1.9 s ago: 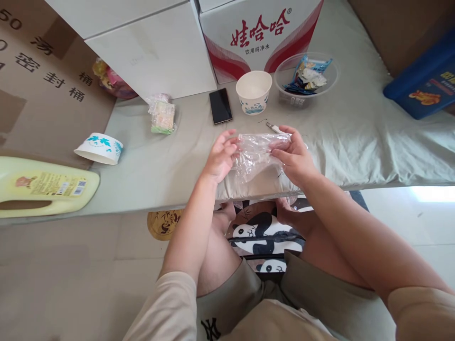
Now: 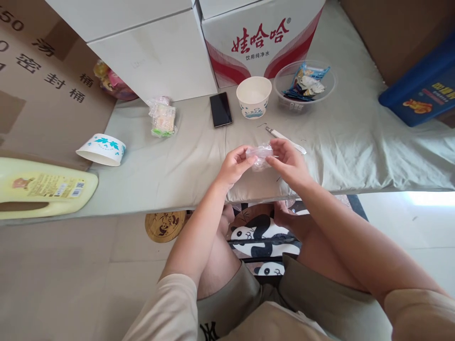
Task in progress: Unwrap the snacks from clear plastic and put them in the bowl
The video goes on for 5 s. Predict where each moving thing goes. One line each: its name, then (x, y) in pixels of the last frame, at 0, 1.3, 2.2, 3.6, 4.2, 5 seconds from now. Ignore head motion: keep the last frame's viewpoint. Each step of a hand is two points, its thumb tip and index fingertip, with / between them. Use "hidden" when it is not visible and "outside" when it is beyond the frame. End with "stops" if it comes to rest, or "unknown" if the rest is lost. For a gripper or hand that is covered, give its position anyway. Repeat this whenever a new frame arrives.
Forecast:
green-edged snack packets: (164, 120) (164, 120) (182, 144) (223, 124) (225, 135) (241, 136)
clear plastic sheet: (164, 117) (164, 117) (182, 141) (224, 120) (226, 133) (244, 136)
white craft knife: (287, 140) (287, 140) (287, 140) (287, 140) (283, 139) (278, 136)
left hand: (260, 155)/(257, 155) (232, 157)/(229, 164) (235, 191)/(228, 194) (169, 134)/(174, 145) (217, 139)/(216, 128) (245, 137)/(235, 131)
right hand: (263, 157)/(268, 146) (212, 85)/(218, 76) (176, 155)/(182, 157) (207, 134)/(222, 120) (226, 141)/(233, 113) (280, 142)/(281, 133)

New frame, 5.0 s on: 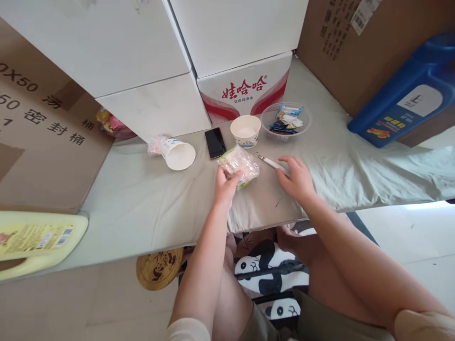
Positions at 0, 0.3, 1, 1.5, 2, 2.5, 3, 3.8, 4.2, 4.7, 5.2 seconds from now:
green-edged snack packets: (239, 167) (244, 170) (223, 162) (253, 178) (252, 183) (253, 188) (254, 191) (250, 189) (258, 182) (306, 114) (286, 119)
clear plastic sheet: (242, 166) (246, 168) (226, 161) (262, 181) (250, 181) (249, 189) (253, 202) (243, 202) (240, 200) (236, 192) (239, 185)
white craft knife: (272, 164) (278, 159) (256, 174) (281, 162) (283, 166) stops
left hand: (244, 169)/(233, 163) (249, 174)/(227, 157) (231, 163)/(205, 157) (242, 171)/(232, 168) (222, 174)/(218, 174) (218, 184)/(217, 182) (210, 184)/(212, 185) (225, 189)/(220, 192) (214, 185)/(211, 187) (220, 182)/(217, 183) (222, 183)/(220, 185)
right hand: (275, 170)/(275, 162) (282, 166)/(279, 167) (265, 180)/(258, 178) (290, 169)/(280, 161) (278, 175)/(274, 175) (270, 185)/(265, 177) (268, 206)/(262, 206) (254, 201)/(248, 181) (259, 197)/(256, 177) (292, 130)/(296, 117) (288, 125)/(291, 114)

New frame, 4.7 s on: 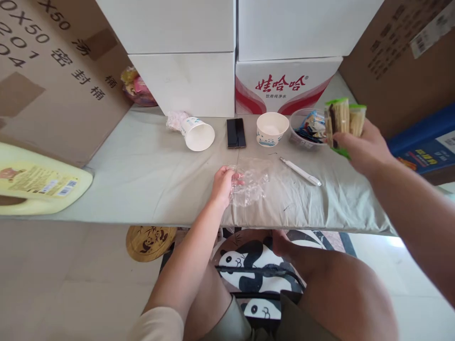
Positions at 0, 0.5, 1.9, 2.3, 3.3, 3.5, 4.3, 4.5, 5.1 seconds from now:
green-edged snack packets: (344, 125) (314, 126) (320, 131) stops
clear plastic sheet: (249, 186) (254, 180) (254, 201) (256, 196) (255, 191) (260, 182) (259, 207) (255, 214) (262, 188)
left hand: (235, 172)/(232, 173) (238, 174)/(234, 175) (233, 196)/(242, 187) (233, 194)/(237, 181) (221, 166)/(214, 165) (228, 172)/(221, 161) (231, 189)/(236, 164) (233, 193)/(238, 165) (252, 182)/(254, 177)
right hand: (325, 137)/(331, 125) (314, 134)/(320, 123) (270, 204)/(266, 188) (279, 199)/(275, 193) (294, 187)/(300, 175) (296, 181)/(305, 171) (272, 196)/(268, 179) (252, 205)/(245, 185) (268, 184)/(268, 178)

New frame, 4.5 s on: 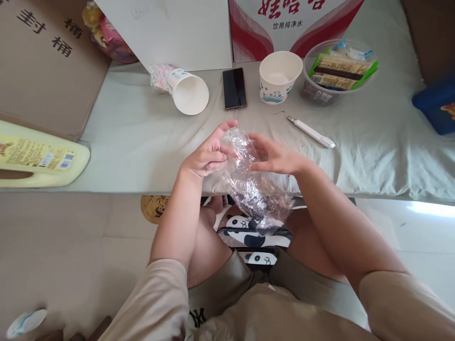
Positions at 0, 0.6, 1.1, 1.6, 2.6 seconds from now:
clear plastic sheet: (252, 180) (262, 152) (267, 148) (265, 163) (270, 150)
left hand: (228, 158)/(234, 126) (251, 146)/(254, 140) (252, 138)/(249, 145) (255, 149)/(248, 150) (248, 136)/(244, 140)
right hand: (249, 171)/(242, 150) (269, 147)/(269, 140) (289, 141)/(281, 135) (293, 133)/(287, 125) (300, 135)/(287, 141)

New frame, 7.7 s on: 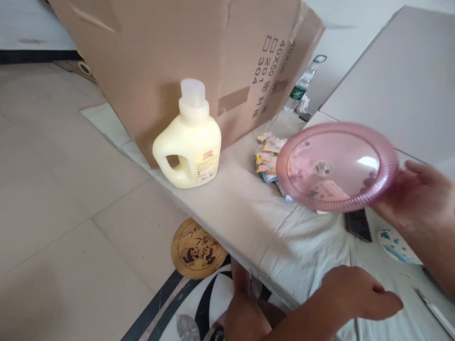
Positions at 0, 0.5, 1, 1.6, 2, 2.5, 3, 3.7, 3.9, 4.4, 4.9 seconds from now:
white paper cup with teal print: (322, 198) (322, 198) (322, 198) (326, 193) (333, 195) (335, 188) stops
white craft knife: (435, 313) (435, 313) (435, 313) (435, 313) (435, 313) (435, 313) (435, 313) (435, 313) (435, 313) outside outside
pink plastic dish: hidden (265, 145) (267, 201) (261, 192) stops
blue snack packets: (284, 192) (284, 192) (284, 192) (284, 192) (284, 192) (292, 184) (389, 240) (400, 291) (403, 276) (389, 262) (389, 249)
clear plastic sheet: hidden (294, 186) (294, 186) (294, 186) (294, 186) (294, 184) (395, 240) (414, 298) (418, 282) (399, 268) (397, 255)

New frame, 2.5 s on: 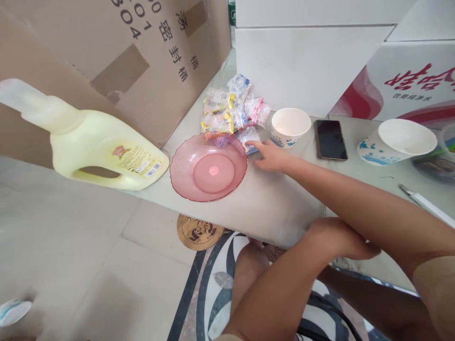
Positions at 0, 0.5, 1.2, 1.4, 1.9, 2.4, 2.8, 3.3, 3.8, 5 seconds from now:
white craft knife: (429, 206) (429, 206) (429, 206) (429, 206) (438, 201) (450, 214) outside outside stops
blue snack packets: (249, 140) (337, 159) (373, 202) (377, 186) (361, 178) (356, 166) (371, 188) (358, 199) (368, 209) (360, 207)
clear plastic sheet: (250, 138) (341, 157) (380, 203) (385, 186) (367, 179) (362, 167) (379, 191) (362, 195) (368, 222) (368, 236)
left hand: (386, 255)/(370, 231) (380, 230)/(369, 236) (404, 214)/(388, 201) (414, 195)/(387, 182) (392, 193)/(362, 161) (395, 179)/(349, 157) (400, 183)/(368, 180) (324, 178)/(317, 172) (359, 203)/(356, 201) (370, 207)/(358, 207)
right hand: (254, 163)/(245, 146) (353, 178)/(348, 171) (405, 207)/(399, 188) (397, 216)/(377, 200) (443, 210)/(436, 200) (416, 214)/(391, 218) (443, 213)/(425, 194) (439, 215)/(427, 208) (411, 228)/(394, 215) (388, 231)/(386, 209)

